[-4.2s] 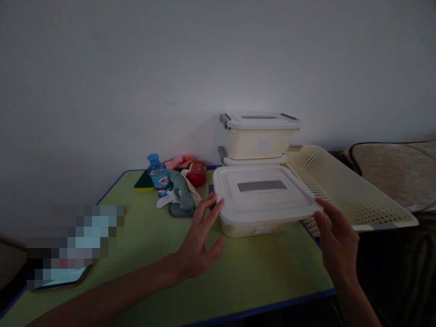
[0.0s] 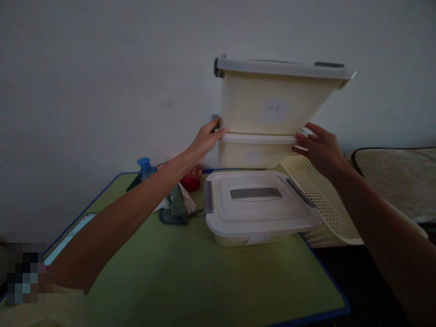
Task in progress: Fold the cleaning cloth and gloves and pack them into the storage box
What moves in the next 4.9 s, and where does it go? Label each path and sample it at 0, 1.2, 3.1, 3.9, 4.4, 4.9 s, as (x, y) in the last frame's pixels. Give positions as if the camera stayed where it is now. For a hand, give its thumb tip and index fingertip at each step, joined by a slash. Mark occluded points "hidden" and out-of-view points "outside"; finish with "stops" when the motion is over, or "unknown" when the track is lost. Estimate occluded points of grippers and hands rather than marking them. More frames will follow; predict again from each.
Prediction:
small cream storage box with lid: (258, 214) (258, 214) (249, 180) (248, 175) (246, 170) (246, 170)
medium cream storage box with lid: (258, 151) (269, 194) (256, 147) (255, 144) stops
large cream storage box: (276, 102) (312, 96) (269, 94) (268, 95) (267, 94) (280, 73)
large white lid with grey handle: (281, 66) (335, 8) (275, 61) (272, 63) (271, 64) (285, 29)
left hand: (227, 126)/(229, 114) (224, 157)/(227, 135) (226, 123)/(228, 119) (226, 123)/(224, 113) unknown
right hand: (294, 134)/(296, 122) (350, 157)/(343, 153) (295, 128)/(294, 125) (291, 125)/(289, 121) (288, 120)/(286, 115) (300, 104)/(317, 98)

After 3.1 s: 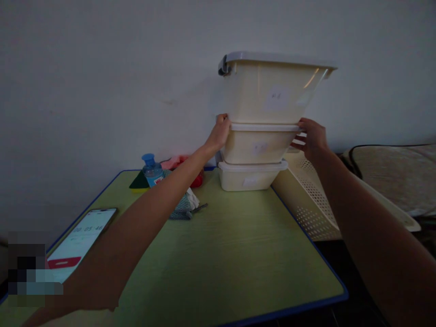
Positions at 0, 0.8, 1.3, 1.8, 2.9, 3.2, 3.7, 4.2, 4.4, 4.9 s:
small cream storage box with lid: (251, 176) (250, 171) (249, 165) stops
large cream storage box: (271, 92) (270, 93) (270, 92) (283, 71) (288, 210) (270, 218) (264, 221) (264, 226) stops
large white lid with grey handle: (278, 59) (274, 62) (273, 62) (288, 28) (289, 165) (269, 184) (264, 189) (262, 194) stops
right hand: (296, 125)/(295, 122) (292, 122)/(290, 119) (289, 117)/(287, 112) (302, 101)/(318, 95) (295, 225)/(308, 214) (284, 234)/(293, 224) (279, 241)/(287, 226) (276, 243)/(287, 230) (281, 245)/(288, 232) (321, 187)/(307, 180)

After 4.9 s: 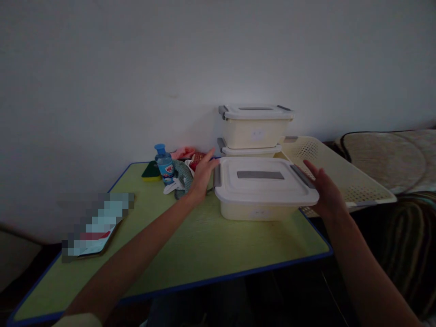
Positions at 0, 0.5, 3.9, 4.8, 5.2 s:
left hand: (219, 161)/(215, 150) (227, 176)/(226, 158) (214, 172)/(217, 162) (228, 197)/(219, 175) (229, 193)/(219, 171)
right hand: (311, 166)/(301, 163) (295, 177)/(294, 164) (295, 174)/(298, 170) (314, 197)/(314, 185) (315, 196)/(319, 183)

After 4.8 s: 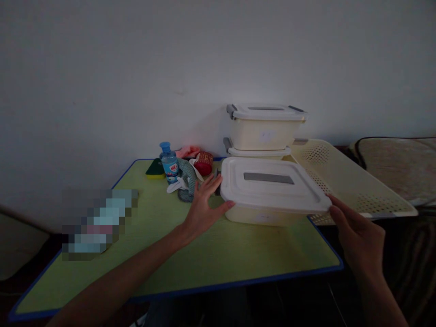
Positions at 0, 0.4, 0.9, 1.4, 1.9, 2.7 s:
large white lid with grey handle: (268, 180) (270, 176) (289, 133) (289, 86) (271, 106) (268, 107)
left hand: (233, 200)/(225, 177) (234, 196)/(225, 173) (248, 161)/(234, 134) (257, 99)/(246, 94) (250, 108)/(243, 112) (248, 109)/(242, 116)
right hand: (327, 206)/(327, 193) (329, 205)/(333, 191) (361, 156)/(368, 145) (349, 91)/(345, 90) (314, 108)/(311, 109) (310, 106)/(306, 110)

